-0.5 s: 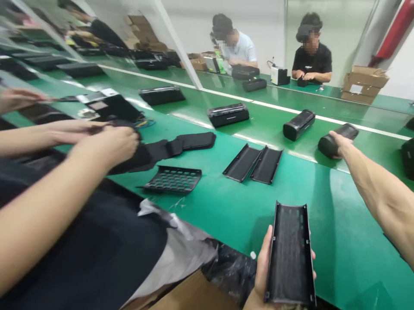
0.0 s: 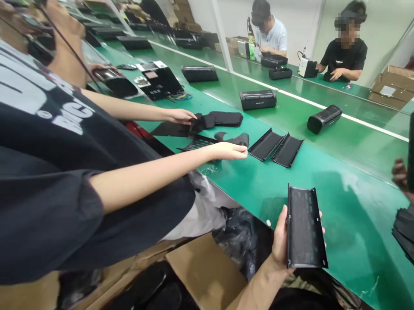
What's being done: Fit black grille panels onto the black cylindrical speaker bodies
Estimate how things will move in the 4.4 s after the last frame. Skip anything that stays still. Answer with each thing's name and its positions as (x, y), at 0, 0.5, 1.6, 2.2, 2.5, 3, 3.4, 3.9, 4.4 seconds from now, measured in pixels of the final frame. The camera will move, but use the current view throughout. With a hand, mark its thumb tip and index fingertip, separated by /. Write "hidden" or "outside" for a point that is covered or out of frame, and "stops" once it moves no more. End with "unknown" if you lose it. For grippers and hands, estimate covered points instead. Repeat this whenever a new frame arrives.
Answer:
black curved grille panel: (306, 227) (318, 231) (318, 202) (330, 205) (328, 203) (334, 219) (335, 239) (334, 226) (343, 230)
black cylindrical speaker body: (411, 155) hidden (339, 210) (341, 199) (339, 199) (345, 210) (344, 223) (342, 220) (348, 230)
left hand: (286, 204)/(321, 216) (296, 208)/(330, 218) (309, 200)/(333, 191) (315, 195)/(325, 178) (347, 222)/(324, 176) (339, 222)/(351, 209) (317, 224)/(308, 180) (318, 202)/(313, 181) (324, 221)/(311, 181)

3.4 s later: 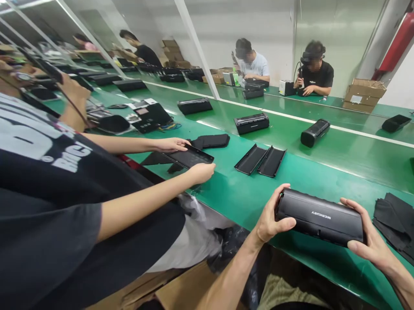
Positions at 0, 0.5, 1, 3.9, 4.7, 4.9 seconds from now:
black curved grille panel: (318, 237) (319, 225) (327, 226) (392, 156) stops
black curved grille panel: (191, 158) (191, 158) (191, 158) (293, 236) (300, 275) (299, 270)
black cylindrical speaker body: (320, 218) (320, 217) (327, 225) (392, 154) stops
black cylindrical speaker body: (315, 133) (315, 133) (315, 133) hidden (373, 196) (371, 197)
left hand: (293, 222)/(288, 185) (294, 202)/(294, 185) (300, 218)/(294, 185) (280, 235)/(291, 235) (299, 270)/(305, 256) (294, 267)/(305, 251)
right hand: (351, 239)/(346, 205) (351, 216)/(341, 206) (362, 232)/(348, 211) unknown

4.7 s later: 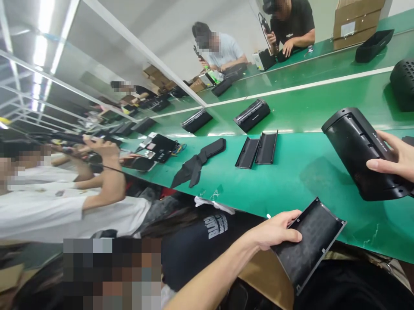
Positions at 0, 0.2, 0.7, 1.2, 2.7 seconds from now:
black curved grille panel: (309, 244) (307, 240) (305, 233) (305, 232) (303, 224)
black cylindrical speaker body: (365, 155) (362, 157) (357, 161) (357, 161) (358, 169)
left hand: (303, 243)/(312, 227) (299, 241)/(312, 223) (301, 230)/(308, 216) (301, 228)/(307, 214) (305, 203)/(308, 207)
right hand: (363, 160)/(367, 134) (369, 165)/(369, 137) (370, 166)/(370, 142) (371, 165)/(369, 143) (374, 175)/(371, 150)

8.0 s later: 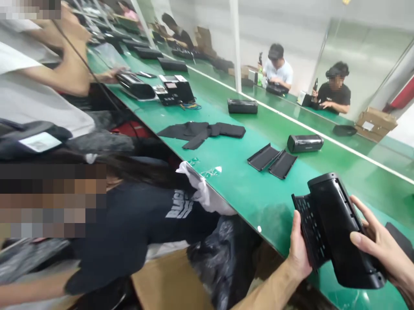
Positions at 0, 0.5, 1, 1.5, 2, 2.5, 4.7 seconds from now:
black curved grille panel: (310, 231) (305, 226) (313, 231) (313, 230) (311, 222) (313, 213) (325, 233)
black cylindrical speaker body: (344, 230) (341, 227) (337, 225) (334, 222) (334, 222) (324, 203) (326, 228)
left hand: (298, 207)/(333, 213) (284, 205)/(315, 210) (299, 209)/(335, 212) (302, 209)/(340, 210) (303, 208)/(337, 205) (301, 197)/(319, 189) (306, 201)/(300, 194)

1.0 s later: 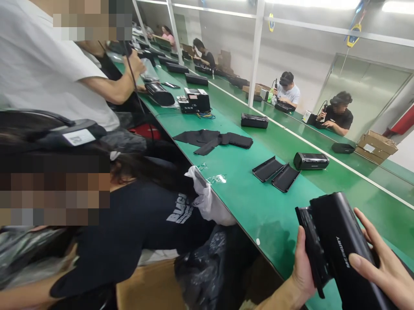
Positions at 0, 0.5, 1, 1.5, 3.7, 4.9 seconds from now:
black curved grille panel: (313, 250) (314, 249) (311, 240) (314, 231) (325, 254) (327, 244)
black cylindrical speaker body: (338, 246) (335, 243) (334, 243) (326, 222) (326, 250) (327, 243)
left hand: (300, 225)/(336, 232) (304, 226)/(341, 230) (305, 224)/(338, 225) (303, 213)/(320, 206) (308, 217)/(301, 210) (310, 223)/(305, 201)

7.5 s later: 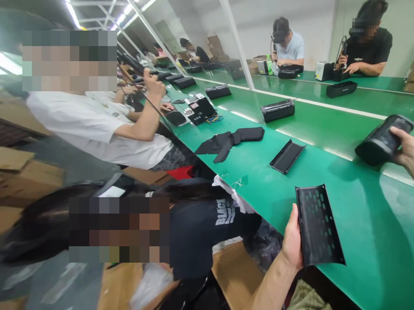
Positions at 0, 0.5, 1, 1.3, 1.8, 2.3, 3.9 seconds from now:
black curved grille panel: (320, 226) (330, 237) (347, 243) (353, 242) (347, 235) (355, 233) (383, 257)
black cylindrical speaker body: hidden outside outside (395, 274) (380, 265) (392, 248) outside
left hand: (297, 201)/(328, 209) (304, 211)/(340, 227) (327, 220)/(378, 220) (335, 225)/(379, 218) (337, 219)/(368, 210) (334, 212)/(324, 181) (366, 277)/(339, 187)

